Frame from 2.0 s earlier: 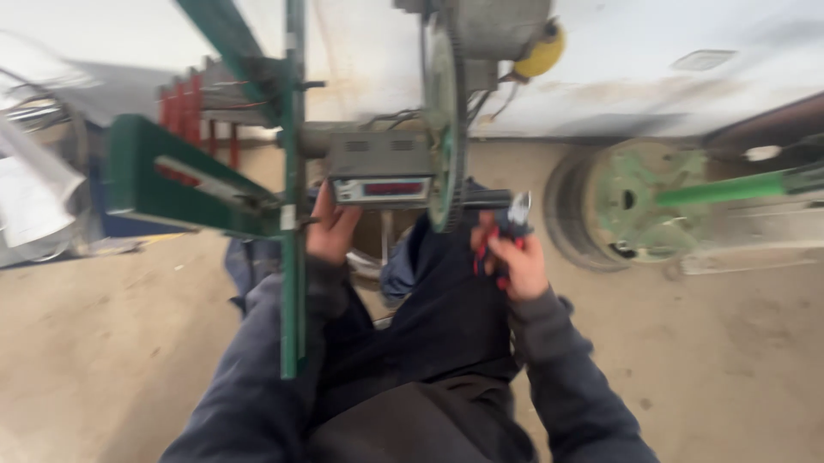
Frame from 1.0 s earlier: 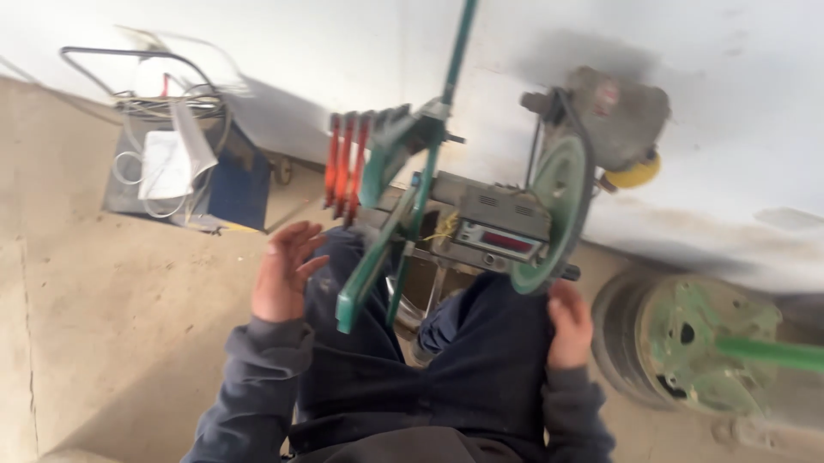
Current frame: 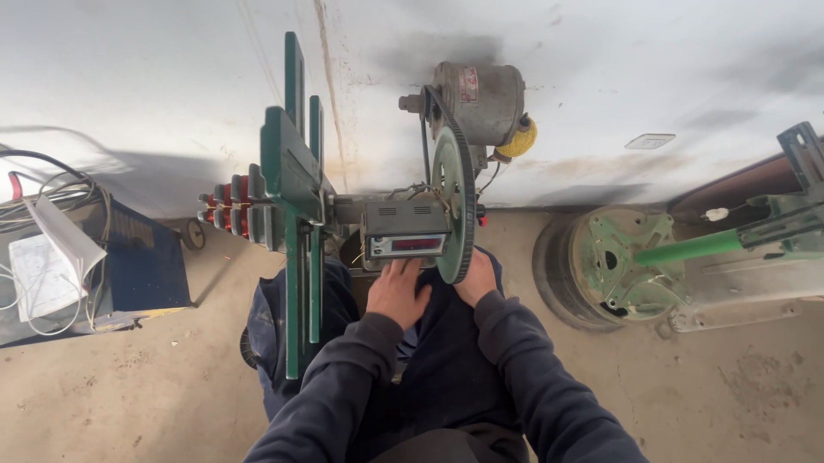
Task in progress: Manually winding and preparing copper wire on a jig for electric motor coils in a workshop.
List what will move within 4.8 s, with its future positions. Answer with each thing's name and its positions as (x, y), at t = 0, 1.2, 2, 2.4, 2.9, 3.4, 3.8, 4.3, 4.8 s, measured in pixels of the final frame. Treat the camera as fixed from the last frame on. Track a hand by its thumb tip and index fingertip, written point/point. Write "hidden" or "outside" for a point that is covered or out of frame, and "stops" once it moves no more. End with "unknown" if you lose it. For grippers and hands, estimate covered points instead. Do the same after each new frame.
short yellow tie string: hidden (366, 253) (378, 266) (376, 261) (389, 265) (399, 263) (409, 277) (392, 267) (397, 266)
left hand: (427, 288)/(420, 256) (364, 268)/(362, 257) (367, 277)/(368, 272) (365, 261)/(363, 259) (376, 266)/(371, 243) (377, 273)/(372, 241) (387, 283)/(369, 245) (382, 279)/(368, 240) (386, 273)/(376, 233)
right hand: (445, 261)/(447, 253) (433, 252)/(439, 239) (427, 256)/(433, 241) (405, 264)/(403, 250) (399, 268)/(393, 256) (408, 278)/(406, 274) (410, 275)/(399, 268) (395, 273)/(386, 275) (401, 276)/(390, 269)

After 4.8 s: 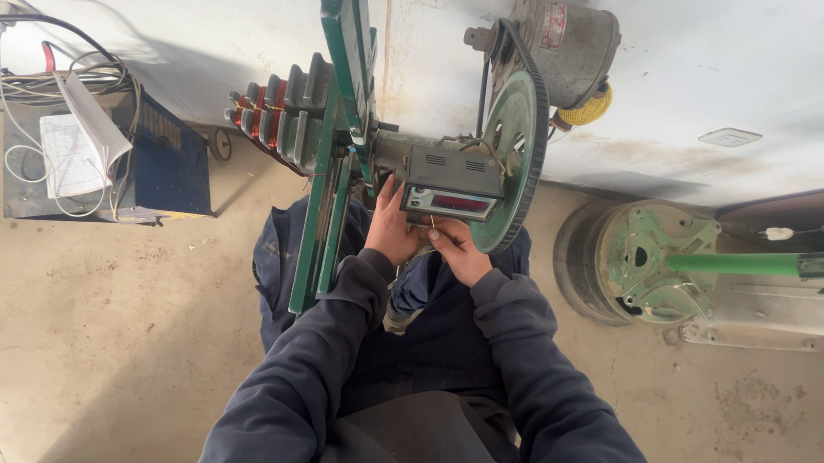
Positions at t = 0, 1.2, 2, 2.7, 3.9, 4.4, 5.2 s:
left hand: (418, 228)/(415, 184) (407, 202)/(398, 173) (418, 200)/(408, 161) (414, 199)/(406, 162) (401, 328)/(406, 289) (441, 242)/(449, 207) (439, 252)/(449, 241)
right hand: (433, 234)/(423, 224) (412, 209)/(413, 212) (414, 228)/(418, 224) (409, 227)/(412, 216) (461, 212)/(477, 192) (453, 220)/(458, 199) (445, 249)/(472, 197)

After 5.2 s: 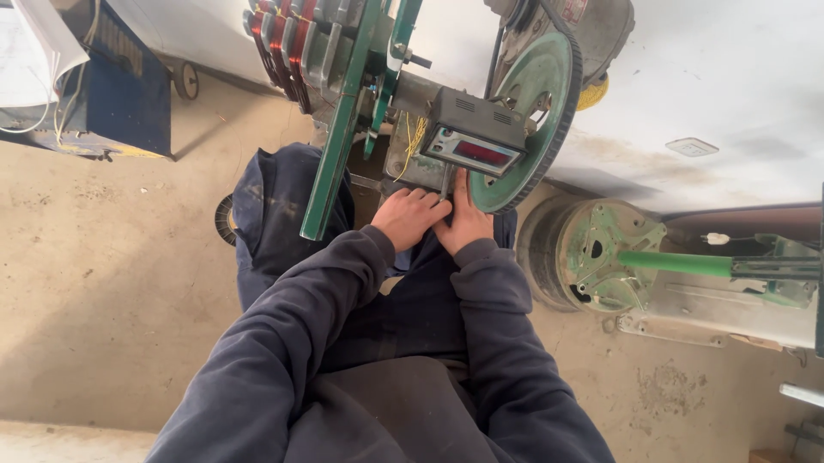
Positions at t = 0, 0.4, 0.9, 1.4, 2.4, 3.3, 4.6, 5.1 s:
green winding jig with stepped coil formers: (348, 62) (348, 62) (348, 62) (348, 62) (348, 62) (348, 62) (351, 89) (360, 73)
silver combination wrench: (445, 184) (439, 192) (440, 192) (441, 188) (430, 257) (387, 272) hidden (312, 355)
large green pulley wheel: (525, 122) (525, 122) (525, 122) (525, 122) (525, 122) (525, 122) (509, 134) (524, 120)
left hand: (430, 218)/(442, 208) (423, 239)/(430, 219) (435, 230)/(435, 218) (433, 226)/(429, 222) (392, 309)/(389, 302) (324, 286)/(328, 266) (306, 187)/(282, 138) (315, 176)/(304, 169)
right hand: (434, 216)/(467, 167) (424, 226)/(466, 164) (430, 229)/(469, 162) (432, 224)/(474, 164) (439, 221)/(469, 167) (378, 279)/(365, 280) (268, 388)/(246, 373) (361, 274)/(348, 245)

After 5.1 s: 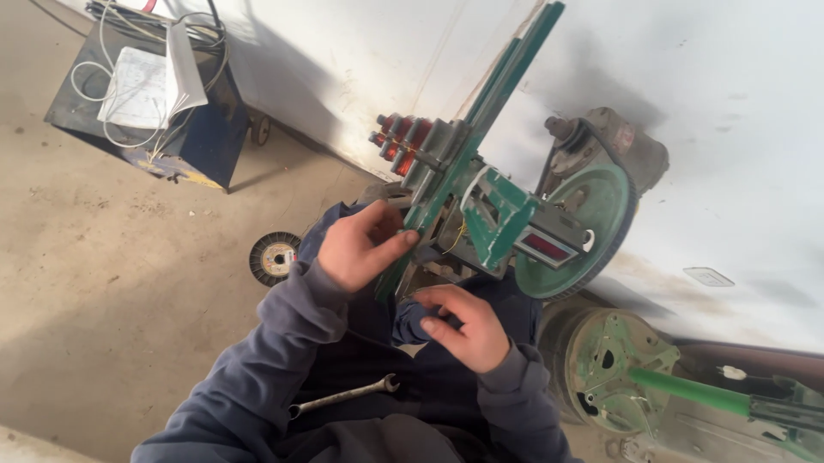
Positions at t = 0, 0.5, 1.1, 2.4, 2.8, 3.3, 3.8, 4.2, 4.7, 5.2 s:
green winding jig with stepped coil formers: (453, 167) (458, 165) (453, 178) (436, 169) (455, 160) (437, 165) (466, 165) (466, 151) (464, 155) (450, 157)
large green pulley wheel: (575, 231) (577, 236) (568, 241) (555, 226) hidden hidden hidden hidden hidden hidden
left hand: (410, 239)/(397, 231) (395, 292)/(395, 284) (365, 257)/(373, 259) (380, 234)/(396, 215) (410, 266)/(415, 251) (413, 259)/(416, 259) (402, 210)/(400, 201) (421, 187)/(425, 177) (429, 163)/(433, 156) (412, 174)/(415, 172)
right hand: (422, 328)/(415, 301) (437, 260)/(419, 277) (377, 306)/(377, 299) (326, 287)/(330, 278) (359, 277)/(360, 276) (383, 228)/(396, 220) (490, 167)/(497, 156) (511, 105)/(510, 106) (461, 158)/(438, 153) (467, 170)/(467, 154)

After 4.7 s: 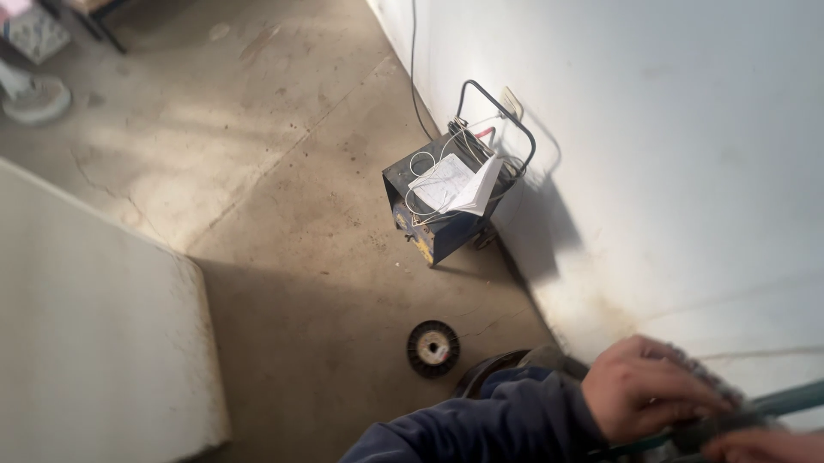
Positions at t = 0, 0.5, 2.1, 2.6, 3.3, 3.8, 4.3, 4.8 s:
green winding jig with stepped coil formers: (715, 418) (686, 402) (681, 434) (627, 362) (573, 290) (608, 354) (661, 380) (664, 389)
left hand: (694, 414)/(704, 412) (661, 405)/(667, 406) (652, 401)/(661, 388) unknown
right hand: (709, 419)/(680, 393) (694, 424)/(702, 408) outside/(823, 415) outside outside outside (631, 421)/(642, 410) outside/(638, 449)

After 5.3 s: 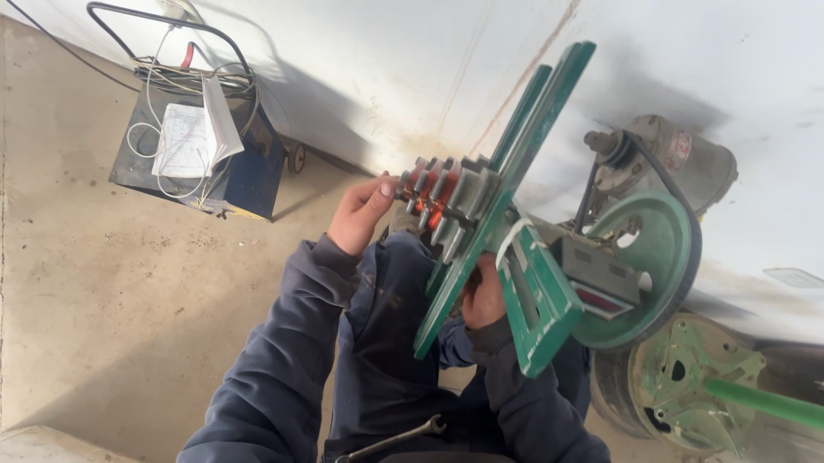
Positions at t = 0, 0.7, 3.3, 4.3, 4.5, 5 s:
thin copper wire end: (398, 197) (351, 213) (384, 200) (390, 189) (379, 163) (403, 239)
left hand: (387, 188)/(407, 178) (324, 228)/(285, 239) (303, 215)/(301, 210) (321, 184)/(326, 171) (335, 138)/(340, 126) (384, 270)/(388, 272)
right hand: (486, 257)/(468, 258) (530, 363)/(531, 356) (551, 326)/(553, 325) (560, 344)/(561, 345) (560, 347)/(560, 346) (555, 350)/(556, 349)

